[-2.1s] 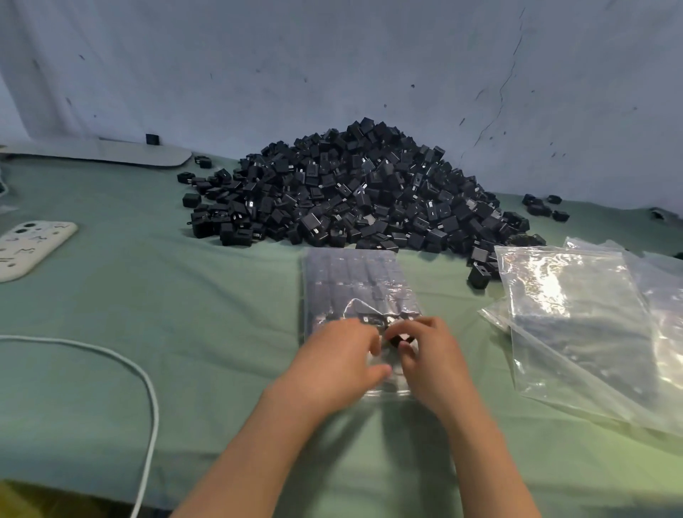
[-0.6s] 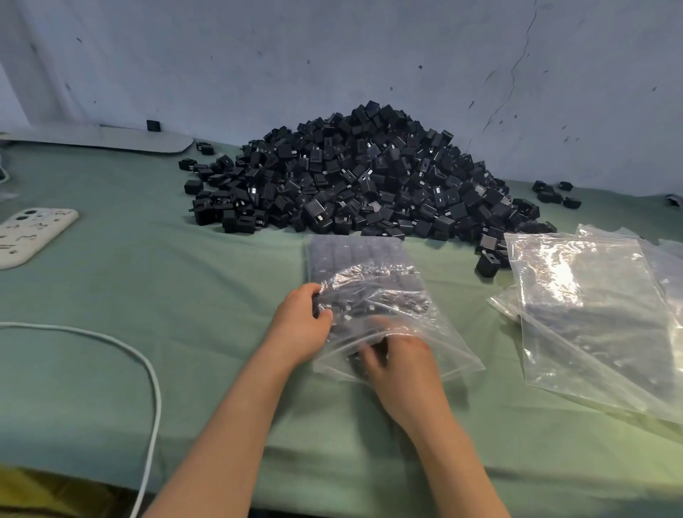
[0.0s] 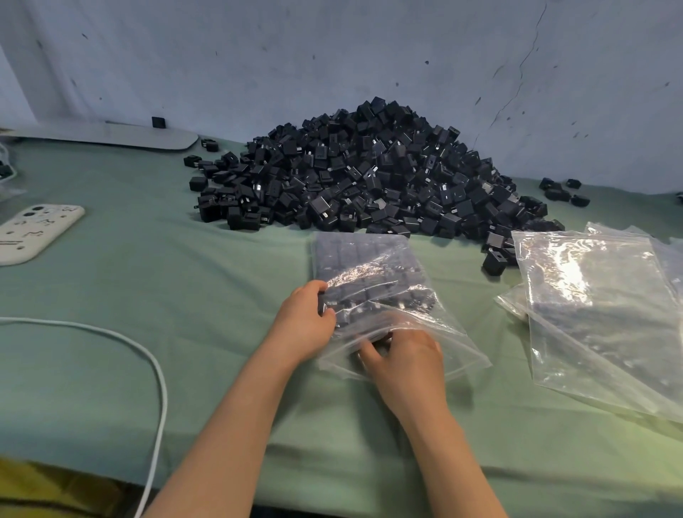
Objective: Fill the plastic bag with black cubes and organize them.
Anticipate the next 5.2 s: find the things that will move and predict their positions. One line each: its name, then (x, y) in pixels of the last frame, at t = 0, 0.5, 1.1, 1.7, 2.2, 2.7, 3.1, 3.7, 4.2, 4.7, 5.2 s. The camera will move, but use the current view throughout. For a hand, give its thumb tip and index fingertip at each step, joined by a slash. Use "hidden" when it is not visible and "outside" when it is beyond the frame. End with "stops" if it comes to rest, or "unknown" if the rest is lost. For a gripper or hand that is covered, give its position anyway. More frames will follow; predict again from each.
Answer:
black charger cube: (382, 341) (377, 338) (374, 333) (372, 327) (361, 324) (358, 324) (354, 324) stops
left hand: (330, 303)/(325, 277) (343, 311)/(327, 281) (338, 310)/(326, 281) (335, 306)/(322, 279) (331, 307)/(321, 282) (332, 308)/(317, 296) (331, 309)/(317, 314) (329, 309)/(317, 301) (338, 310)/(332, 290) (334, 298)/(327, 284) (333, 297)/(317, 284)
right hand: (360, 329)/(366, 328) (349, 326)/(357, 316) (350, 323)/(358, 321) (346, 325)/(355, 313) (331, 328)/(336, 318) (330, 330)/(336, 321) (334, 327)/(340, 298) (330, 332)/(337, 300) (349, 330)/(338, 327) (334, 325)/(344, 321) (335, 321)/(340, 318)

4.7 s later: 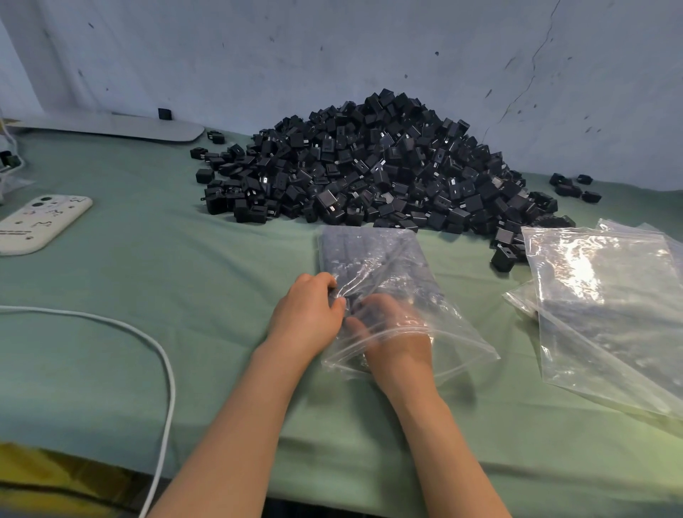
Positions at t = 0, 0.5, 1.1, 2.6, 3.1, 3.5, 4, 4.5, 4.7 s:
black charger cube: (360, 312) (360, 314) (354, 312) (345, 308) stops
left hand: (341, 292)/(335, 278) (340, 291)/(324, 278) (335, 288)/(320, 285) (336, 307)/(343, 293) (337, 309)/(336, 291) (332, 312)/(329, 298) (335, 309)/(330, 290) (328, 309)/(321, 296) (327, 310)/(320, 310)

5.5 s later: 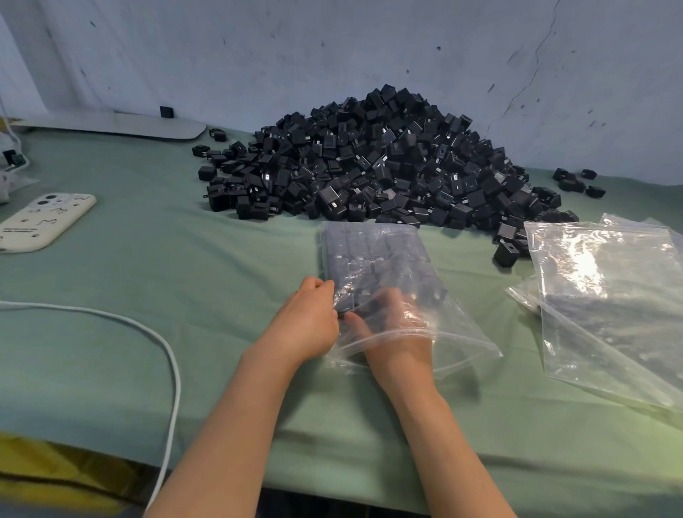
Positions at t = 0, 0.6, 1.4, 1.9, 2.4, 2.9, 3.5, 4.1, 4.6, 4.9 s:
black charger cube: hidden hidden hidden hidden (328, 194) (325, 190) (364, 238) (421, 263) (424, 323) (427, 322)
left hand: (332, 305)/(328, 289) (336, 304)/(347, 280) (335, 305)/(349, 284) (369, 262)/(367, 250) (313, 222)/(310, 210) (312, 197)/(326, 195) (351, 225)/(362, 240) (418, 362)/(404, 332) (406, 308)/(406, 312) (417, 310)/(413, 312)
right hand: (343, 315)/(360, 312) (342, 315)/(362, 304) (362, 321)/(362, 310) (390, 276)/(381, 298) (326, 212)/(315, 197) (320, 191)/(312, 176) (384, 262)/(363, 254) (416, 277)/(405, 247) (417, 337)/(394, 335) (397, 338)/(381, 313)

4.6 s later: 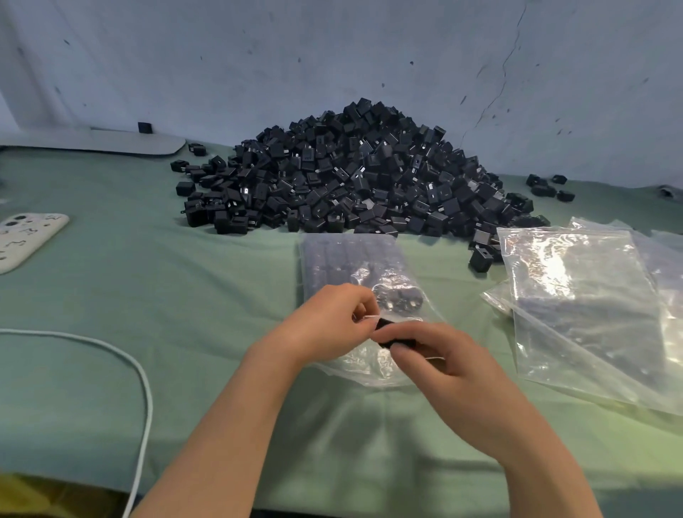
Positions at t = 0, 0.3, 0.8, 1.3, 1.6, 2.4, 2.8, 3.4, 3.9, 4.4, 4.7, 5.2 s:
black charger cube: (394, 333) (402, 331) (387, 344) (384, 337) (383, 334) (378, 328) (377, 326) (376, 324) (374, 321) (372, 318) stops
left hand: (381, 318)/(381, 322) (390, 320)/(386, 322) (345, 304)/(331, 277) (344, 304)/(327, 277) (343, 304)/(328, 278) (356, 316)/(330, 275) (356, 316)/(329, 276) (356, 318)/(328, 275) (356, 317)/(328, 276) (357, 318)/(328, 276) (348, 320)/(330, 275) (348, 320)/(330, 274)
right hand: (388, 347)/(364, 347) (372, 348)/(357, 324) (384, 344)/(376, 317) (374, 322)/(377, 294) (375, 323)/(376, 295) (370, 321)/(378, 295) (361, 321)/(374, 300) (361, 323)/(375, 301) (362, 323)/(376, 297) (373, 328)/(372, 300) (365, 330)/(374, 296) (362, 326)/(372, 299)

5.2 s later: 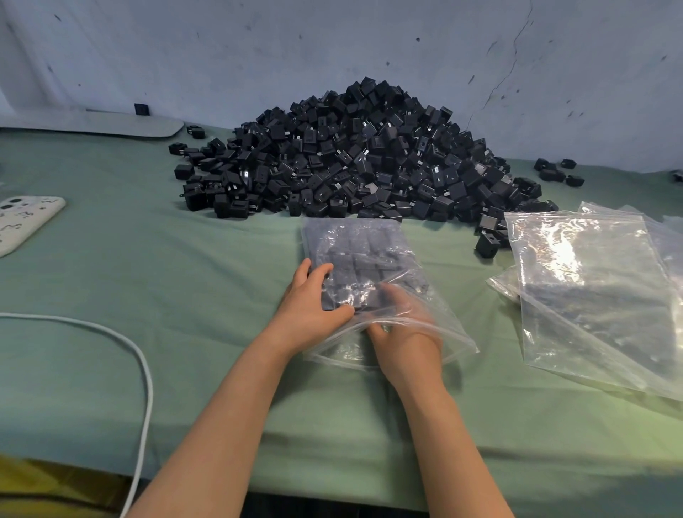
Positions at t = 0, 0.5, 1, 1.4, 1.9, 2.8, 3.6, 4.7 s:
black charger cube: hidden hidden hidden hidden hidden hidden (360, 190) (429, 298)
left hand: (351, 305)/(332, 259) (357, 309)/(335, 259) (357, 309)/(334, 259) (357, 307)/(332, 259) (343, 292)/(331, 260) (349, 244)/(338, 225) (328, 224)/(323, 214) (407, 326)/(404, 315)
right hand: (365, 312)/(376, 285) (358, 313)/(369, 286) (359, 313)/(366, 287) (360, 310)/(376, 282) (363, 310)/(382, 282) (359, 214)/(356, 210) (349, 186)/(357, 183) (424, 315)/(418, 297)

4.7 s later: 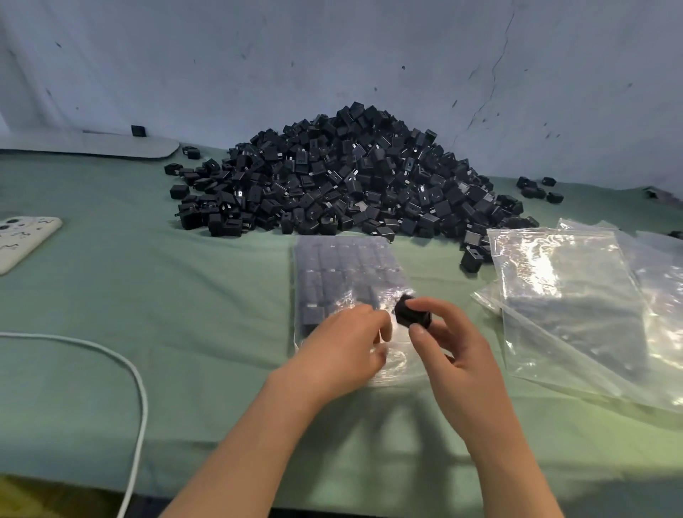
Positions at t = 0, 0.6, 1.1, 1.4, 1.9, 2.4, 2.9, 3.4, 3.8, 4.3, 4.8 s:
black charger cube: (412, 312) (403, 322) (397, 328) (398, 326) (397, 325) (396, 322) (396, 322) (394, 318) (389, 319) stops
left hand: (393, 339)/(391, 329) (399, 327)/(389, 328) (393, 322)/(378, 330) (391, 321)/(379, 332) (394, 323)/(385, 317) (396, 325)/(380, 315) (412, 335)/(383, 336) (406, 328)/(389, 341) (391, 351)/(375, 373) (372, 316)/(369, 300) (371, 315)/(369, 298)
right hand: (408, 329)/(401, 311) (371, 345)/(379, 329) (372, 353)/(374, 342) (376, 347)/(376, 330) (382, 348)/(380, 345) (386, 348)/(379, 345) (377, 346)/(371, 321) (383, 358)/(369, 336) (409, 313)/(396, 304) (383, 319)/(387, 296) (381, 321)/(378, 301)

